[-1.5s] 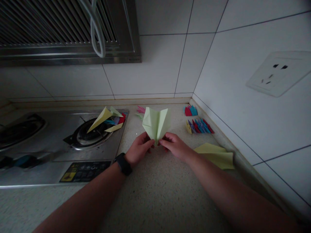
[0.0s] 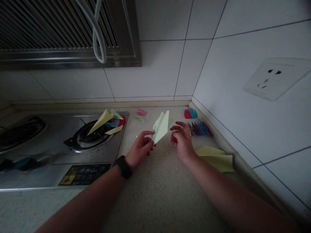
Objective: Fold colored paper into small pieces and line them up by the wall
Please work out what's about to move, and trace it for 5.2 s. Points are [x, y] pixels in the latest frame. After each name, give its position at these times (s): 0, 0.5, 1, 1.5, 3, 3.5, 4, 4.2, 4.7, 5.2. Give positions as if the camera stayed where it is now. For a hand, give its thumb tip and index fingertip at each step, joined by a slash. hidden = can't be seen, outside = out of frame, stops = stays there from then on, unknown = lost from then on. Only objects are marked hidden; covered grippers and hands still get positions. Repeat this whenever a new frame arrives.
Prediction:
light green paper airplane: [161, 126] [168, 134] [164, 129] [160, 128] [156, 134] [169, 123] [181, 125] [180, 127] [187, 142] [186, 165]
left hand: [155, 142]/[153, 134] [153, 142]/[154, 142] [151, 141]/[151, 137] [145, 132]/[146, 136] [135, 130]/[139, 132] [136, 131]/[137, 130] [146, 139]/[145, 135] [151, 147]/[152, 143] [148, 152]/[151, 151] [152, 154]/[154, 153]
right hand: [174, 133]/[176, 124] [174, 132]/[177, 123] [172, 131]/[171, 135] [169, 133]/[168, 134] [168, 133]/[167, 130] [178, 132]/[173, 128] [195, 129]/[193, 125] [198, 132]/[196, 128] [206, 144]/[204, 141] [198, 155]/[195, 151]

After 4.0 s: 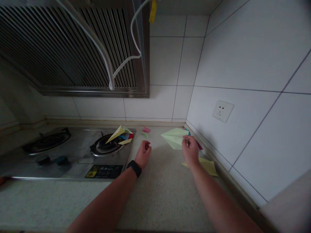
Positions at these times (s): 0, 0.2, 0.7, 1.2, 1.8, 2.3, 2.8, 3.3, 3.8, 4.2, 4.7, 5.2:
light green paper airplane: [175, 137] [174, 139] [179, 149] [179, 164] [202, 153] [200, 151] [193, 146] [193, 145] [199, 144] [199, 144] [198, 146] [194, 160]
left hand: [150, 147]/[150, 144] [153, 153]/[155, 150] [151, 157]/[153, 157] [154, 159]/[155, 160] [155, 162]/[156, 162] stops
right hand: [184, 139]/[182, 137] [186, 142]/[185, 140] [191, 149]/[189, 147] [185, 154]/[183, 152] [192, 145]/[189, 147] [188, 144]/[187, 147] [187, 145]/[183, 145] [187, 147]/[184, 147] [192, 147]/[190, 145] [191, 147]/[189, 145] [200, 146]/[199, 146] [206, 149]/[204, 151]

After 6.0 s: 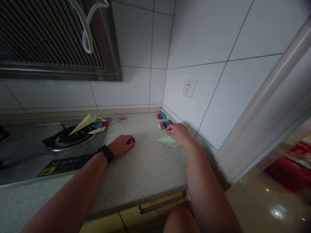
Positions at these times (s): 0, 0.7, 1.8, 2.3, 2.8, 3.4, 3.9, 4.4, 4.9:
light green paper airplane: [170, 141] [169, 141] [168, 141] [175, 136] stops
small yellow paper strip: [97, 130] [97, 130] [97, 130] [97, 130] [97, 130] [97, 130] [97, 130] [99, 129] [131, 133]
left hand: [135, 144]/[135, 143] [134, 144]/[135, 143] [134, 145]/[134, 142] [134, 145]/[135, 143] [134, 144]/[135, 142] [131, 143]/[133, 141] [96, 124]/[97, 122] [97, 133]/[99, 129] [125, 136]/[129, 132]
right hand: [169, 132]/[168, 131] [172, 138]/[170, 138] [173, 138]/[169, 136] [167, 127]/[163, 128] [154, 133]/[150, 136] [132, 147]/[130, 145] [138, 145]/[134, 145] [140, 146]/[136, 145] [141, 136]/[139, 130]

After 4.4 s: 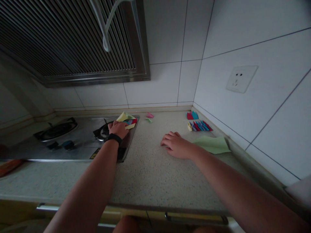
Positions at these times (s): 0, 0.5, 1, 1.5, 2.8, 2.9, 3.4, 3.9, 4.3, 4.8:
small yellow paper strip: [130, 127] [159, 134] [162, 142] [163, 146] [163, 149] stops
left hand: [128, 130]/[129, 127] [152, 136]/[156, 132] [159, 144]/[163, 142] [161, 144]/[162, 144] [162, 147]/[163, 148] stops
right hand: [168, 149]/[163, 147] [169, 138]/[166, 131] [167, 144]/[166, 143] [166, 146]/[165, 146] [166, 148]/[165, 148] stops

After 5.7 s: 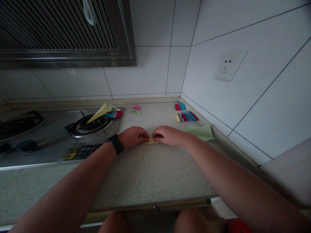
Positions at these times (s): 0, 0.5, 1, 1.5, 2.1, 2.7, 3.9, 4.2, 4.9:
right hand: [155, 140]/[154, 140] [156, 140]/[155, 141] [154, 141]/[154, 140] [157, 141]/[158, 140] [161, 140]/[161, 140] [160, 136]/[160, 136] [153, 137]/[154, 137] stops

